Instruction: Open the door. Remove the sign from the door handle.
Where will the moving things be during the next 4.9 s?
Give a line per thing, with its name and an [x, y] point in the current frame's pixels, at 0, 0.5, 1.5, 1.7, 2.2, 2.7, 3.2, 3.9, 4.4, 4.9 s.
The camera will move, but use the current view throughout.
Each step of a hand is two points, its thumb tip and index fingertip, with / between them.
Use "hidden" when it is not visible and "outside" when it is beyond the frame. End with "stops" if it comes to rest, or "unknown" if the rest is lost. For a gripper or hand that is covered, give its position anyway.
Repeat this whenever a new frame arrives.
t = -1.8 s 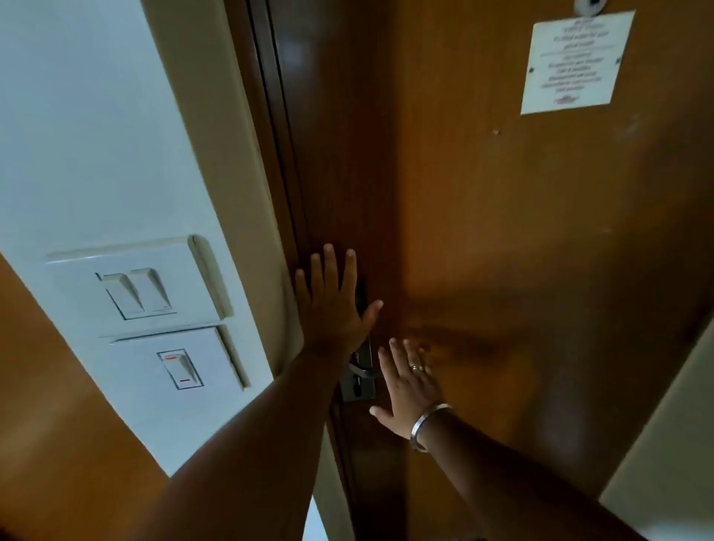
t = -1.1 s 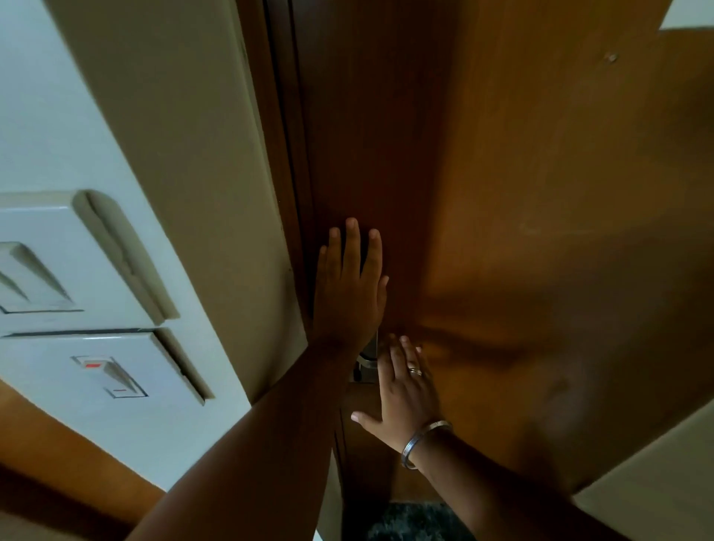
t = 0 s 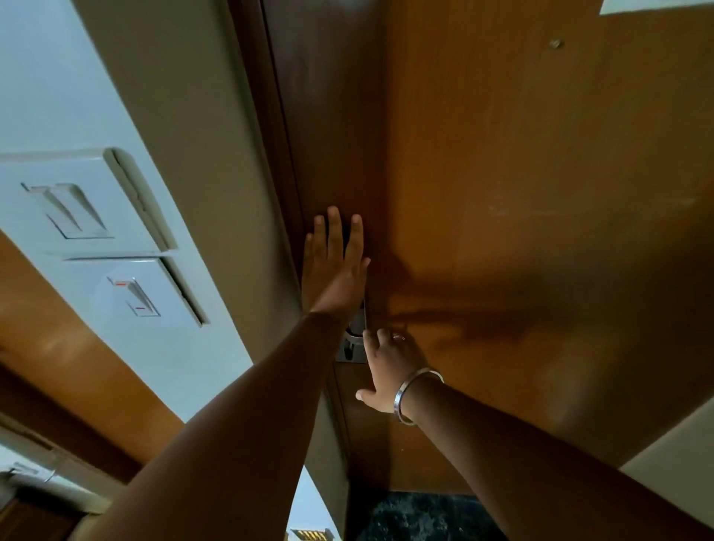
brown wooden door: [491, 223] [522, 238] [650, 390] outside outside hidden outside outside outside outside
left hand: [364, 259]/[349, 220] [355, 327]/[349, 270] outside/[354, 472] outside/[411, 528] outside outside outside outside outside outside
right hand: [356, 390]/[365, 325] [356, 433]/[372, 370] unknown

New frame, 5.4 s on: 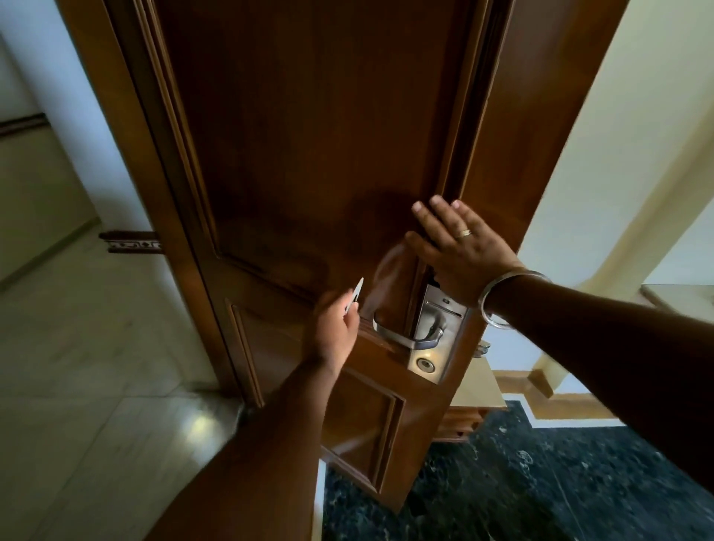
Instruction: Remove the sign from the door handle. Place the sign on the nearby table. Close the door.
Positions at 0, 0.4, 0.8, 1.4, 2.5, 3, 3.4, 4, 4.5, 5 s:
brown wooden door: [340, 212] [338, 212] [343, 239] [343, 239] [343, 239] [343, 239] [343, 239] [304, 178] [271, 210] [170, 273]
white do-not-disturb hanger sign: [351, 303] [399, 369] [456, 440] [603, 363] [464, 367] [464, 367] [464, 367] [464, 367] hidden hidden
left hand: [353, 302]/[349, 290] [404, 368]/[403, 353] [451, 433]/[418, 395] [564, 393]/[555, 392] [459, 367]/[446, 362] [444, 328]/[431, 309] [446, 291]/[430, 255] [458, 251]/[438, 208] [430, 286]/[413, 230] [302, 364]/[270, 299]
right hand: [435, 265]/[413, 229] [388, 336]/[400, 344] [478, 386]/[469, 373] [623, 298]/[625, 305] [472, 340]/[474, 336] [470, 306]/[458, 287] [462, 279]/[440, 258] [447, 275]/[417, 270] [427, 317]/[382, 307] [330, 417]/[280, 381]

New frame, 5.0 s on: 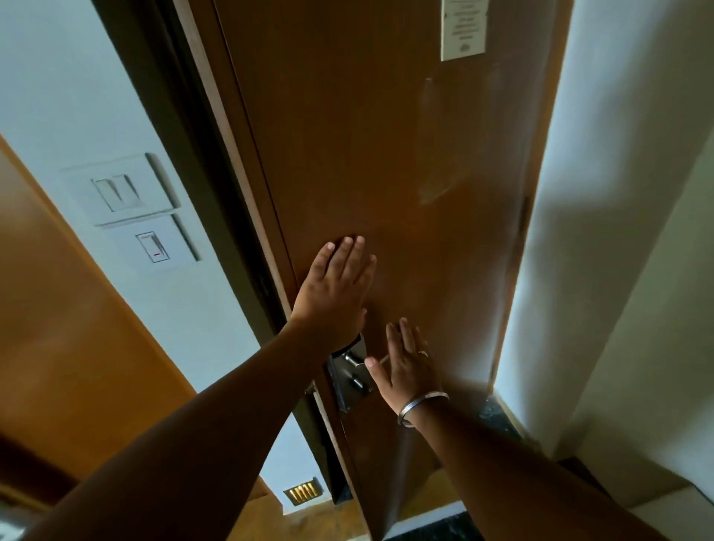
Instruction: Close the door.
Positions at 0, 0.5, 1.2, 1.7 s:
brown wooden door: [396, 223] [374, 193] [361, 168] [363, 166]
left hand: [369, 302]/[371, 248] [303, 264]/[282, 208] [286, 235]/[266, 171] [287, 230]/[266, 171]
right hand: [370, 355]/[390, 323] [329, 267]/[335, 229] [331, 229]/[321, 174] [329, 226]/[320, 173]

